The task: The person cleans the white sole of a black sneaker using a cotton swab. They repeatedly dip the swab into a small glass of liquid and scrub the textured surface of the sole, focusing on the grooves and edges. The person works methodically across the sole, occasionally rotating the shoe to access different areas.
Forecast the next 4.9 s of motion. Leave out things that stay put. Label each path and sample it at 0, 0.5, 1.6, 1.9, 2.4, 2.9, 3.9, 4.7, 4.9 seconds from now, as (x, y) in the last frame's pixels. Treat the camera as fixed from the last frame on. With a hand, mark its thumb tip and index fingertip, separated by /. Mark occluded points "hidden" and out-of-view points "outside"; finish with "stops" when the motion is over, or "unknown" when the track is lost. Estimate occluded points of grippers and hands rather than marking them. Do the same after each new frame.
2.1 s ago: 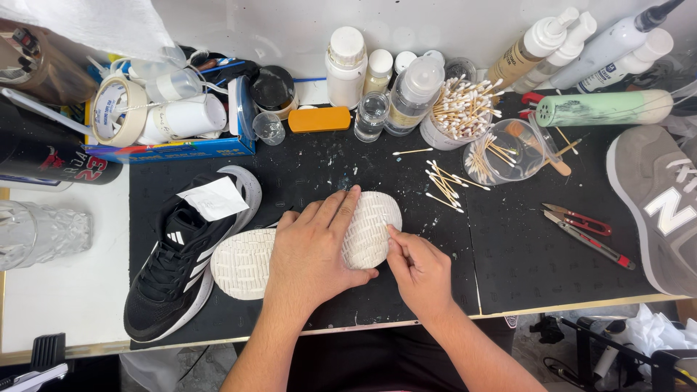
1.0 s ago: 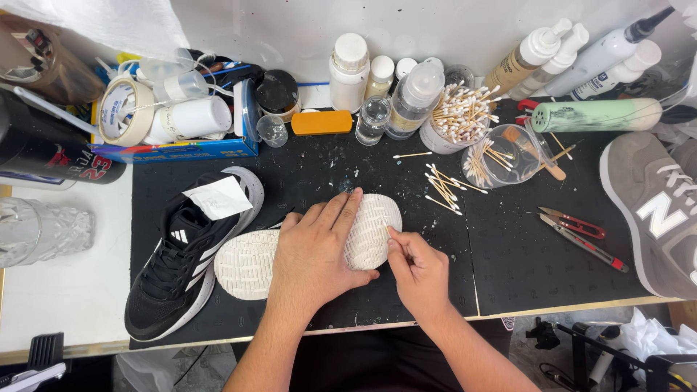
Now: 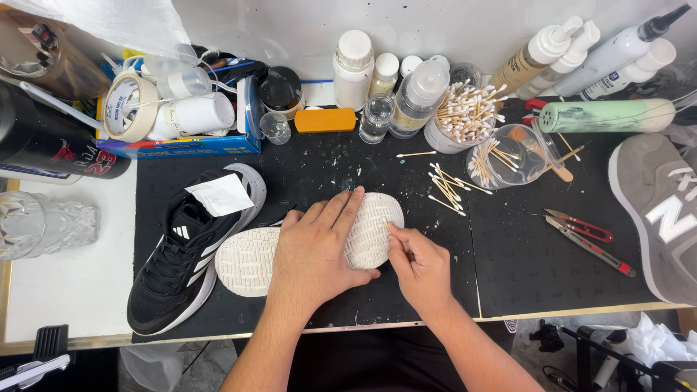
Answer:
right hand: (391, 239)/(386, 226) (392, 239)/(388, 226) (395, 222)/(390, 219) stops

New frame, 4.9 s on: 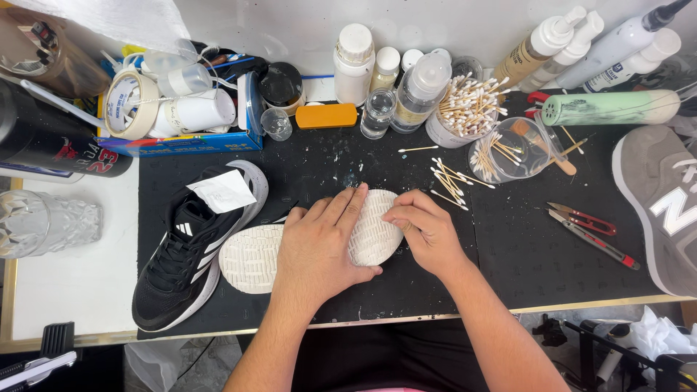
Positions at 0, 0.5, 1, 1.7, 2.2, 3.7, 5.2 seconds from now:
wooden cotton swab: (392, 219) (392, 219) (387, 217) (387, 219) (383, 215) (381, 218) (399, 232)
right hand: (392, 220)/(384, 217) (393, 221)/(385, 216) (389, 220)/(382, 213) (390, 222)/(381, 218) (387, 221)/(378, 214) (384, 222)/(374, 217) (399, 230)/(392, 229)

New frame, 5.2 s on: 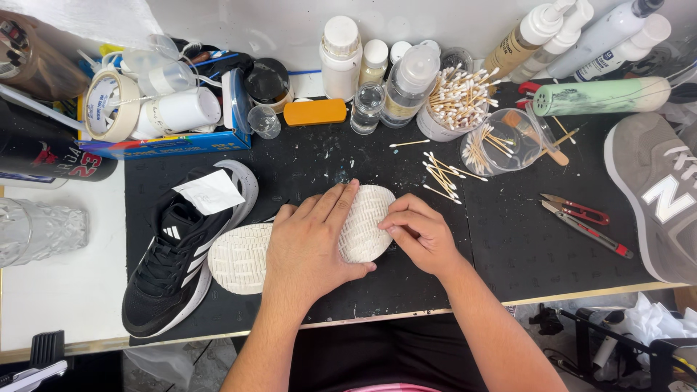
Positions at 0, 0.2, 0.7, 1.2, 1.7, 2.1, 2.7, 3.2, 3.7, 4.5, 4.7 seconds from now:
black sneaker with white textured sole: (303, 240) (303, 239) (303, 240) (303, 241) (303, 240) (304, 240) (302, 240) (303, 251) (300, 254) (306, 251) (309, 249)
wooden cotton swab: (389, 228) (389, 220) (388, 227) (389, 222) (385, 222) (386, 221) (383, 218) (424, 195) (421, 194) (419, 200) (404, 210)
left hand: (367, 277)/(351, 181) (366, 278)/(351, 182) (366, 278)/(352, 183) (365, 279)/(353, 184) (366, 277)/(352, 182) (367, 278)/(353, 183) (366, 276)/(351, 183) (361, 289)/(334, 196) (359, 293)/(328, 200) (365, 286)/(343, 193) (367, 285)/(351, 192)
right hand: (389, 226)/(382, 225) (388, 224)/(381, 220) (389, 227)/(382, 223) (390, 224)/(384, 220) (385, 225)/(378, 221) (388, 223)/(381, 219) (384, 221)/(376, 217) (424, 197)/(420, 190) (422, 197)/(417, 189) (416, 202)/(412, 194) (402, 212)/(399, 204)

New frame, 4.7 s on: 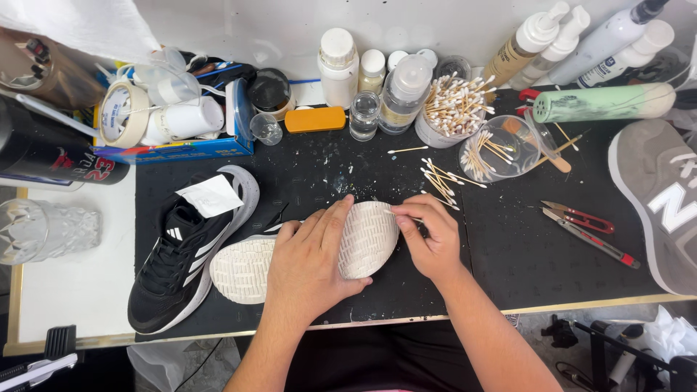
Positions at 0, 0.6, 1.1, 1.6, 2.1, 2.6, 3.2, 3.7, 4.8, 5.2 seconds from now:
black sneaker with white textured sole: (305, 254) (307, 252) (307, 254) (307, 257) (299, 254) (315, 234) (320, 244) (301, 252) (311, 252) (309, 250)
wooden cotton swab: (401, 215) (399, 226) (400, 222) (400, 229) (411, 250) (414, 236) (423, 105) (372, 108) (403, 228) (402, 227)
left hand: (363, 289)/(346, 197) (369, 291)/(347, 196) (369, 291)/(351, 198) (368, 292)/(349, 200) (361, 279)/(345, 193) (356, 263)/(335, 191) (372, 277)/(361, 194) (361, 282)/(338, 194) (374, 279)/(345, 191) (374, 277)/(345, 190)
right hand: (399, 217)/(396, 209) (395, 229)/(391, 226) (397, 226)/(393, 223) (397, 229)/(395, 232) (410, 252)/(406, 247) (417, 239)/(422, 238) (426, 112)/(426, 100) (370, 111)/(374, 106) (404, 232)/(399, 225) (401, 231)/(398, 223)

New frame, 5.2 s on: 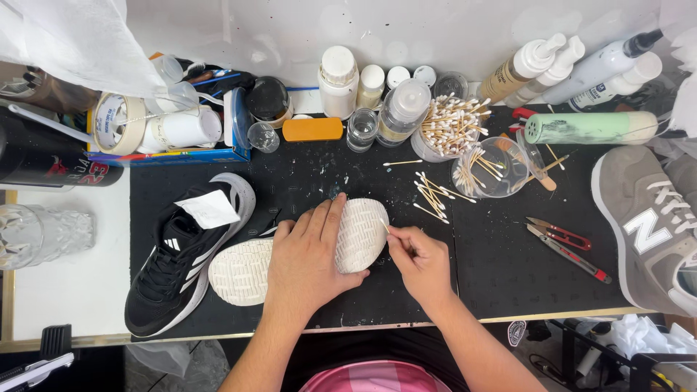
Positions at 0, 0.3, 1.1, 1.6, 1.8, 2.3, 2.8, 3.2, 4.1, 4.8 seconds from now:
wooden cotton swab: (391, 232) (393, 230) (387, 220) (383, 216) (384, 215) (384, 221) (379, 210) (382, 220) (414, 214) (399, 237)
left hand: (362, 281)/(337, 195) (362, 278)/(338, 195) (362, 277)/(339, 192) (363, 279)/(338, 194) (363, 277)/(340, 194) (362, 278)/(340, 192) (361, 276)/(339, 194) (362, 278)/(340, 194) (354, 281)/(308, 194) (352, 292)/(328, 192)
right hand: (390, 235)/(387, 228) (390, 233)/(387, 229) (386, 225)/(384, 223) (383, 223)/(382, 224) (384, 223)/(383, 224) (383, 226)/(383, 226) (377, 217)/(377, 218) (378, 225)/(379, 226) (414, 217)/(413, 211) (400, 239)/(395, 236)

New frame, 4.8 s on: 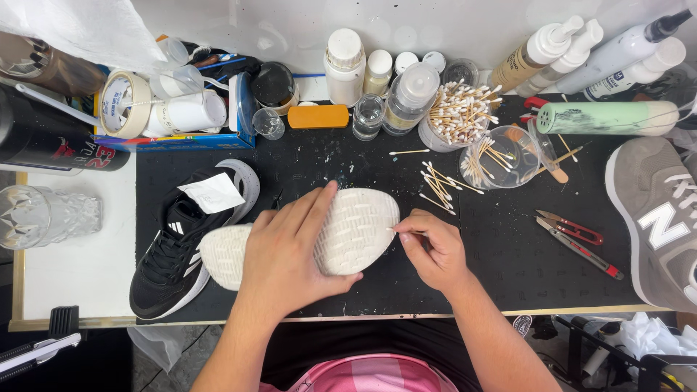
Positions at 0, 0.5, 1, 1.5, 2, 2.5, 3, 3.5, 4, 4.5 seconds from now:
black sneaker with white textured sole: (300, 242) (309, 228) (299, 231) (306, 226) stops
wooden cotton swab: (402, 230) (402, 217) (417, 218) (420, 206) (373, 117) (378, 179) (350, 209) stops
left hand: (353, 284)/(330, 182) (315, 267)/(319, 174) (282, 277)/(241, 203) (294, 273)/(268, 193) (317, 259)/(296, 203) (324, 258)/(296, 199) (338, 258)/(306, 195) stops
right hand: (403, 232)/(398, 228) (401, 220)/(398, 214) (413, 218)/(415, 211) (417, 207)/(419, 199) (376, 123)/(378, 117) (375, 181)/(373, 174) (350, 219)/(350, 209) (346, 221)/(345, 211) stops

